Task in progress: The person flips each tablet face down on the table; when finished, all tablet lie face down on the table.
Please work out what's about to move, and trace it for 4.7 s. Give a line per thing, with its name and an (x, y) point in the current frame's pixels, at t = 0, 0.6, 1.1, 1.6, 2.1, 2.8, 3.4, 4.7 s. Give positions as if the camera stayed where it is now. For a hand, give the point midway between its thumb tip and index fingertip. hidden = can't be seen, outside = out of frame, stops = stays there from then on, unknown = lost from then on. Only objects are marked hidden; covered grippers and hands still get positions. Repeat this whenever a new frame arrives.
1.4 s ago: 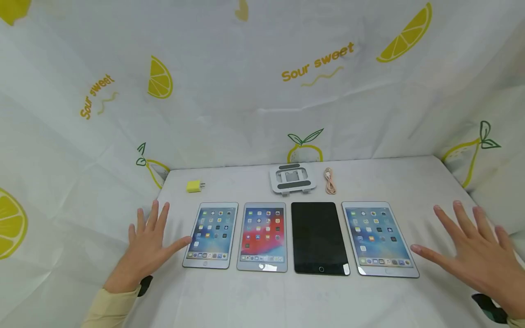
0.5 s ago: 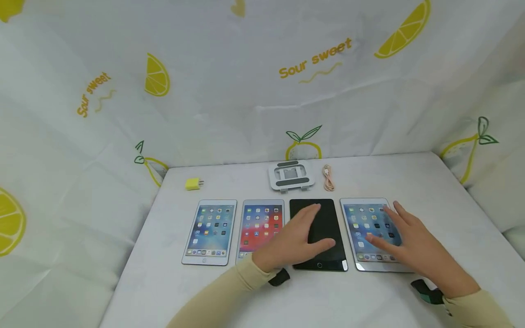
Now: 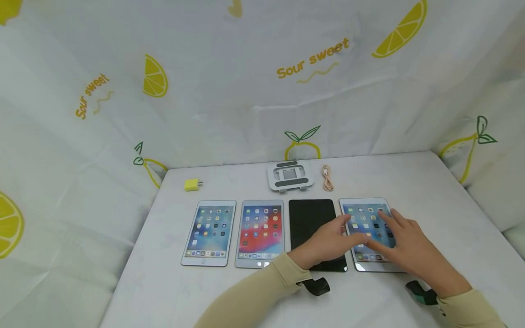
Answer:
white and gold tablet: (374, 233) (374, 233) (376, 233) (372, 230) (365, 228) (355, 226) (351, 225) (362, 226)
left hand: (367, 226) (372, 231) (366, 225) (360, 220) (356, 214) (353, 206) (356, 209) (362, 215)
right hand: (382, 227) (381, 227) (380, 227) (374, 224) (368, 222) (358, 220) (357, 218) (375, 214)

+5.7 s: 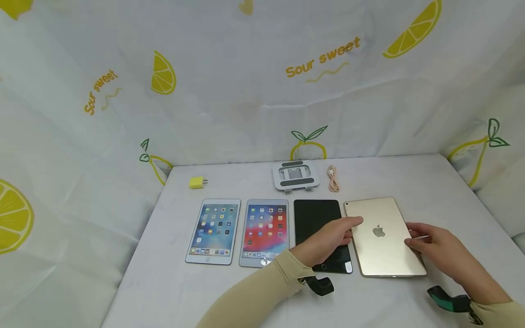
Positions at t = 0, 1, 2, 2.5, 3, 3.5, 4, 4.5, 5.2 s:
black and gray tablet: (322, 235) (322, 235) (320, 234) (319, 232) (316, 231) (313, 230) (312, 229) (310, 227) (306, 227)
left hand: (369, 220) (348, 218) (308, 220) (304, 214) (301, 208) (301, 207) (301, 204) stops
right hand: (415, 232) (399, 226) (331, 220) (327, 220) (322, 221) (318, 221) (316, 217) (313, 216) (309, 214)

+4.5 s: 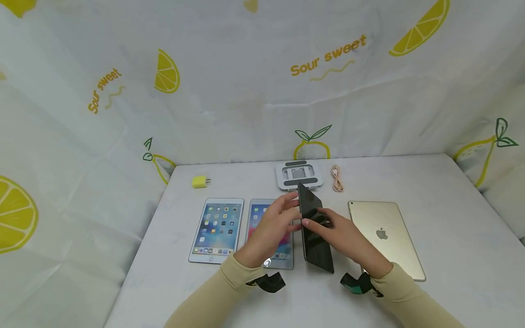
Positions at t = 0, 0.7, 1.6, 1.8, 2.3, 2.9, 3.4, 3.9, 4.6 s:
black and gray tablet: (314, 228) (310, 228) (320, 228) (327, 228) (335, 230) (331, 233) (328, 235) stops
left hand: (306, 202) (309, 202) (315, 211) (314, 213) (315, 213) (313, 212) (311, 211) (310, 210) (270, 205)
right hand: (318, 216) (313, 214) (331, 209) (340, 211) (360, 220) (360, 227) (359, 228) (345, 240) (296, 221)

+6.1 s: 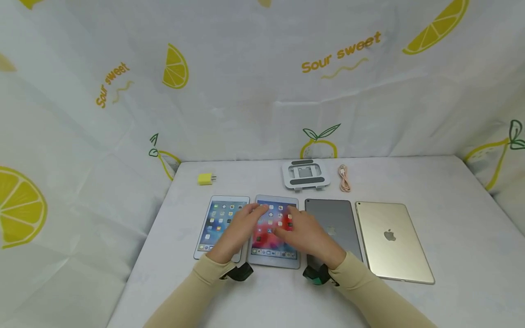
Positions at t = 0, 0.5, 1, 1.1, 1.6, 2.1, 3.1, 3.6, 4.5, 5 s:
white and gold tablet with red wallpaper: (275, 231) (275, 229) (276, 227) (276, 226) (275, 224) (275, 222) (274, 221) (271, 222) (284, 225) (290, 228)
left hand: (270, 208) (266, 203) (265, 200) (264, 199) (265, 197) (267, 196) (272, 199) (275, 200) (280, 212) (282, 216)
right hand: (286, 222) (286, 221) (284, 218) (283, 217) (281, 215) (279, 213) (277, 211) (275, 211) (295, 210) (309, 217)

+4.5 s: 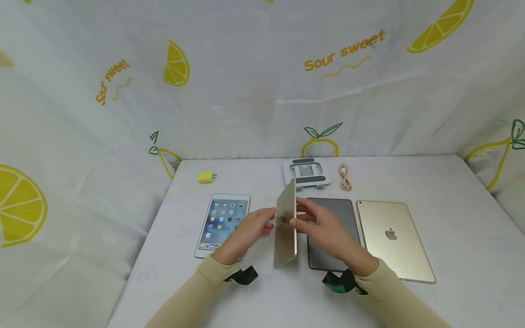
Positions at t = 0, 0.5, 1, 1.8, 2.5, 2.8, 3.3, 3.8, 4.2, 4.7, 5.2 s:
right hand: (297, 209) (310, 217) (310, 222) (307, 227) (300, 233) (299, 233) (278, 218) (242, 221) (240, 221) (240, 220) (241, 215)

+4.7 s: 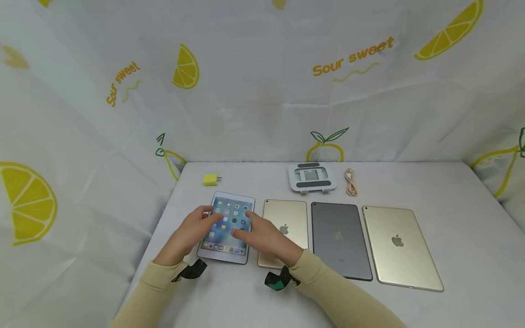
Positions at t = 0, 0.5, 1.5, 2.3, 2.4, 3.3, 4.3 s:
white and gold tablet: (227, 227) (230, 223) (240, 219) (241, 220) (240, 220) (254, 223) (238, 227)
left hand: (222, 212) (226, 204) (242, 199) (245, 197) (246, 197) (253, 206) (237, 207)
right hand: (245, 222) (246, 218) (244, 209) (242, 209) (242, 209) (265, 212) (260, 222)

